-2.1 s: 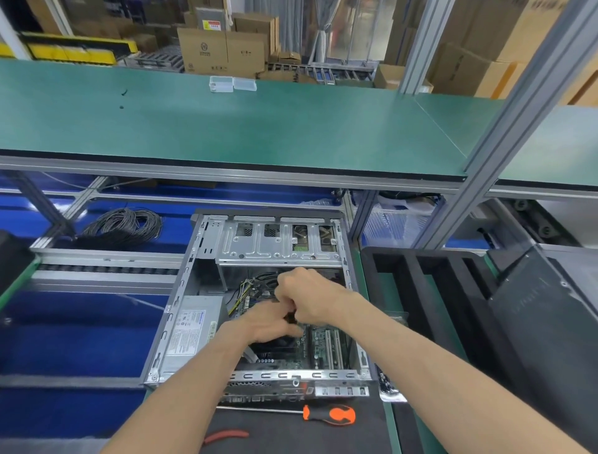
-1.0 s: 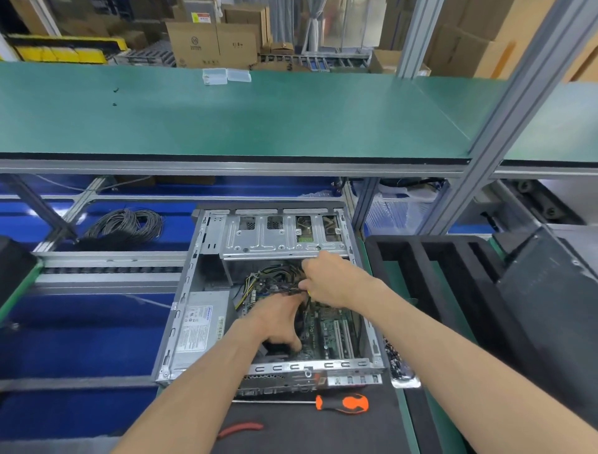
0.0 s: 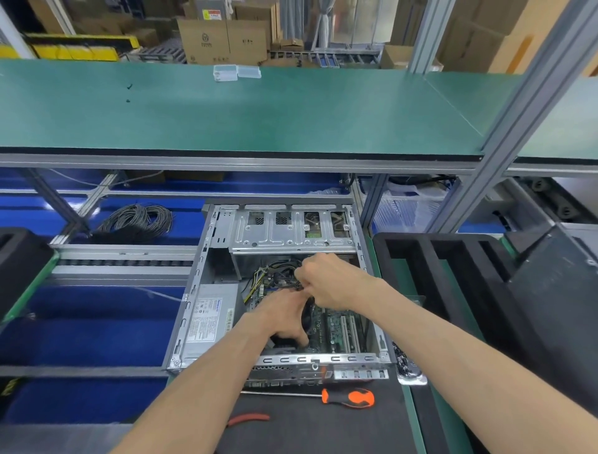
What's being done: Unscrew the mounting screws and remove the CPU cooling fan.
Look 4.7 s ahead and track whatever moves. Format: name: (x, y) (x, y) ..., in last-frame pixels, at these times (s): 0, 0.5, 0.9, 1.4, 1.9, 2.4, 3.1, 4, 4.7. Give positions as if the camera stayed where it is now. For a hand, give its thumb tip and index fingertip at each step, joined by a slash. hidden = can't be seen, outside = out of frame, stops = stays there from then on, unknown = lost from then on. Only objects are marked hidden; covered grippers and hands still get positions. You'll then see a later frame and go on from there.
yellow and black screwdriver: hidden hidden (327, 287) (323, 299) (320, 302) hidden hidden hidden hidden
left hand: (306, 344)/(303, 305) (305, 343)/(306, 302) (306, 346)/(318, 303) (307, 345)/(312, 319) (309, 348)/(313, 327) (306, 346)/(306, 309) (311, 341)/(310, 323) stops
right hand: (310, 284)/(312, 286) (317, 289)/(314, 292) (328, 290)/(322, 284) (322, 302)/(317, 297) (318, 303)/(316, 298) (317, 305)/(322, 308) (305, 320)/(302, 314) (305, 293)/(322, 300) (316, 317)/(304, 311)

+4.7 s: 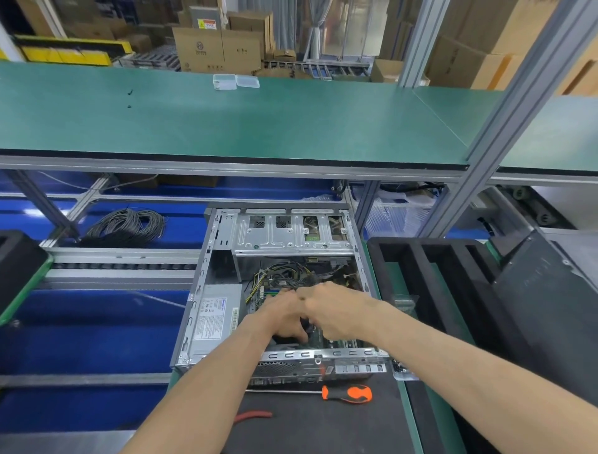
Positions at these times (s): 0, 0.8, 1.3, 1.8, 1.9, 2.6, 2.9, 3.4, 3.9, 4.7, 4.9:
right hand: (318, 313)/(306, 309) (316, 307)/(322, 310) (311, 299)/(319, 299) (310, 301)/(321, 301) (311, 311)/(312, 310) (322, 306)/(308, 309) (309, 300)/(314, 298) (309, 294)/(319, 290) (304, 300)/(310, 291) (309, 303)/(307, 301) (318, 305)/(306, 302)

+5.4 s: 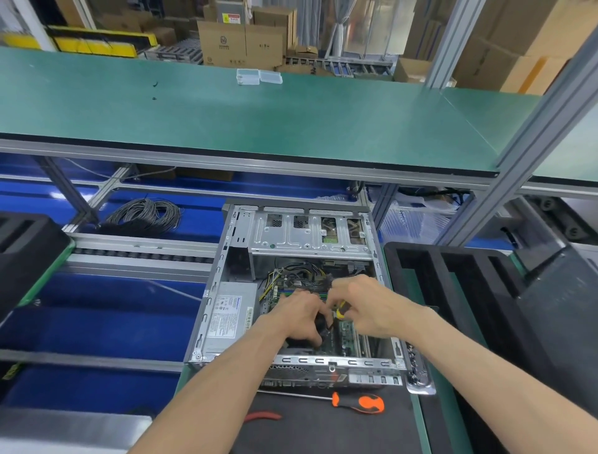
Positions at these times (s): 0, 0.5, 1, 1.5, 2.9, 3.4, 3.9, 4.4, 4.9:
yellow and black screwdriver: (340, 312) (342, 303) (345, 293) (339, 279) (306, 309) stops
CPU cooling fan with heatsink: (306, 332) (306, 332) (306, 332) (306, 332) (306, 317) stops
left hand: (319, 347)/(325, 326) (319, 344)/(325, 322) (323, 337)/(330, 287) (328, 343)/(322, 294) (270, 303)/(279, 285) (272, 292)/(280, 285) stops
right hand: (346, 308)/(331, 309) (345, 316)/(335, 317) (340, 292)/(336, 286) (327, 282)/(330, 265) (299, 336)/(307, 292) stops

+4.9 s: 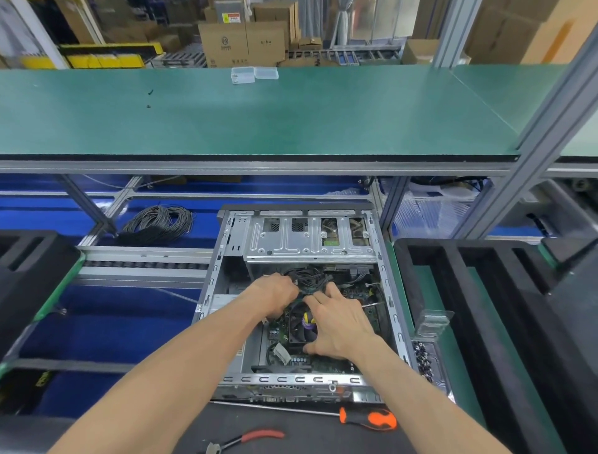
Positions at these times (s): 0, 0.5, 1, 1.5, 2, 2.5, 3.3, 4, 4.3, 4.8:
yellow and black screwdriver: (308, 319) (310, 316) (317, 289) (397, 236) (523, 244) (513, 268) (493, 286) (434, 247) (379, 238) (341, 261)
CPU cooling fan with heatsink: (306, 325) (307, 322) (300, 292) (366, 231) (483, 236) (459, 263) (438, 293) stops
left hand: (276, 300)/(284, 293) (277, 291)/(281, 287) (288, 259)/(296, 269) (364, 277)/(371, 200) (485, 269)/(483, 217) (465, 287)/(457, 242) (447, 309)/(437, 271) (419, 245)/(429, 237) (371, 236)/(376, 235) (312, 287)/(311, 290)
right hand: (302, 345)/(309, 302) (300, 344)/(306, 296) (289, 322)/(303, 264) (356, 262)/(377, 213) (481, 259)/(490, 216) (498, 279)/(497, 251) (486, 294)/(480, 272) (427, 256)/(423, 246) (372, 240)/(374, 236) (330, 264)/(339, 274)

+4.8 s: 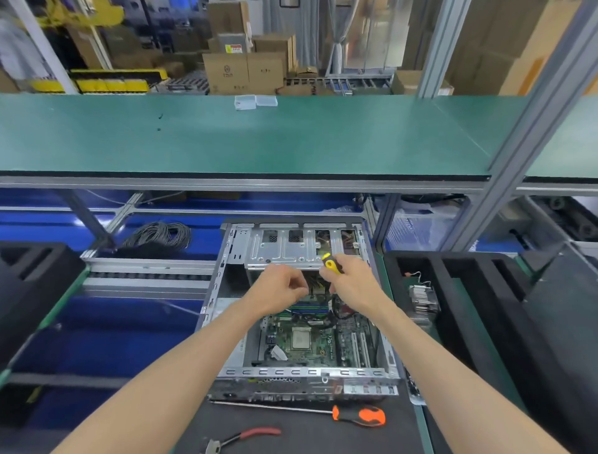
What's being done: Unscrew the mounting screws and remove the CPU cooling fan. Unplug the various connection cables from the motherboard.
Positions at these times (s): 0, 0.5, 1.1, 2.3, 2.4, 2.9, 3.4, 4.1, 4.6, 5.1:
yellow and black screwdriver: (332, 265) (345, 274) (360, 270) (362, 268) (360, 270) (359, 269) (358, 270) (390, 286) (394, 320) (396, 323)
black data cable: (340, 311) (321, 322) (319, 316) (336, 299) (339, 298) (346, 288) (346, 295) (350, 287) (353, 288) (355, 288)
left hand: (306, 290)/(305, 293) (294, 319)/(314, 303) (308, 314)/(305, 321) (340, 312)/(346, 305) (344, 306)/(352, 301) (346, 272)/(346, 288) (348, 284)/(348, 299) (349, 275)/(353, 283) stops
right hand: (322, 268)/(331, 277) (342, 282)/(344, 286) (356, 279)/(350, 285) (362, 283)/(360, 281) (358, 282)/(360, 283) (360, 281)/(358, 283) (358, 283)/(358, 283) (382, 268)/(381, 274) (395, 310)/(404, 319) (398, 323)/(390, 305)

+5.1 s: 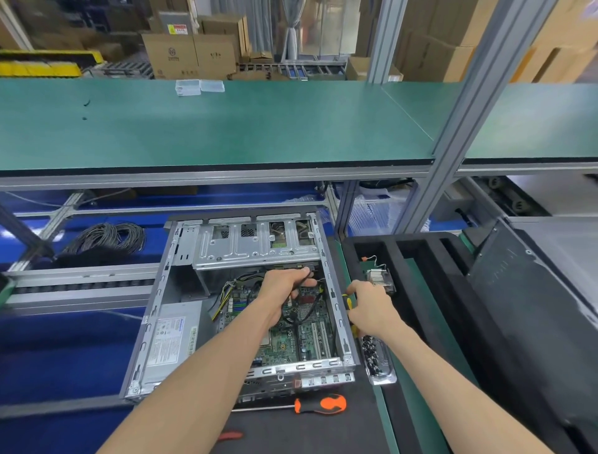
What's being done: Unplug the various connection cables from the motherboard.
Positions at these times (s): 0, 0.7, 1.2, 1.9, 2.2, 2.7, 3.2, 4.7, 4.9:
yellow and black screwdriver: (351, 310) (352, 330) (354, 337) (354, 337) (354, 337) hidden hidden hidden hidden
black data cable: (312, 279) (312, 276) (310, 276) (308, 282) (286, 265) (279, 299) (285, 320) hidden hidden
left hand: (308, 268)/(309, 273) (307, 261)/(310, 271) (309, 263)/(309, 272) (310, 278)/(313, 283) (301, 258)/(296, 277) (288, 308)/(281, 300) (300, 301)/(294, 281) (324, 289)/(319, 285) (323, 287)/(319, 285)
right hand: (354, 310)/(346, 292) (362, 306)/(349, 294) (316, 287)/(332, 251) (322, 288)/(334, 250) (322, 290)/(335, 249) (323, 291)/(335, 250) (318, 287)/(332, 246) (324, 256)/(325, 235) (324, 256)/(325, 234)

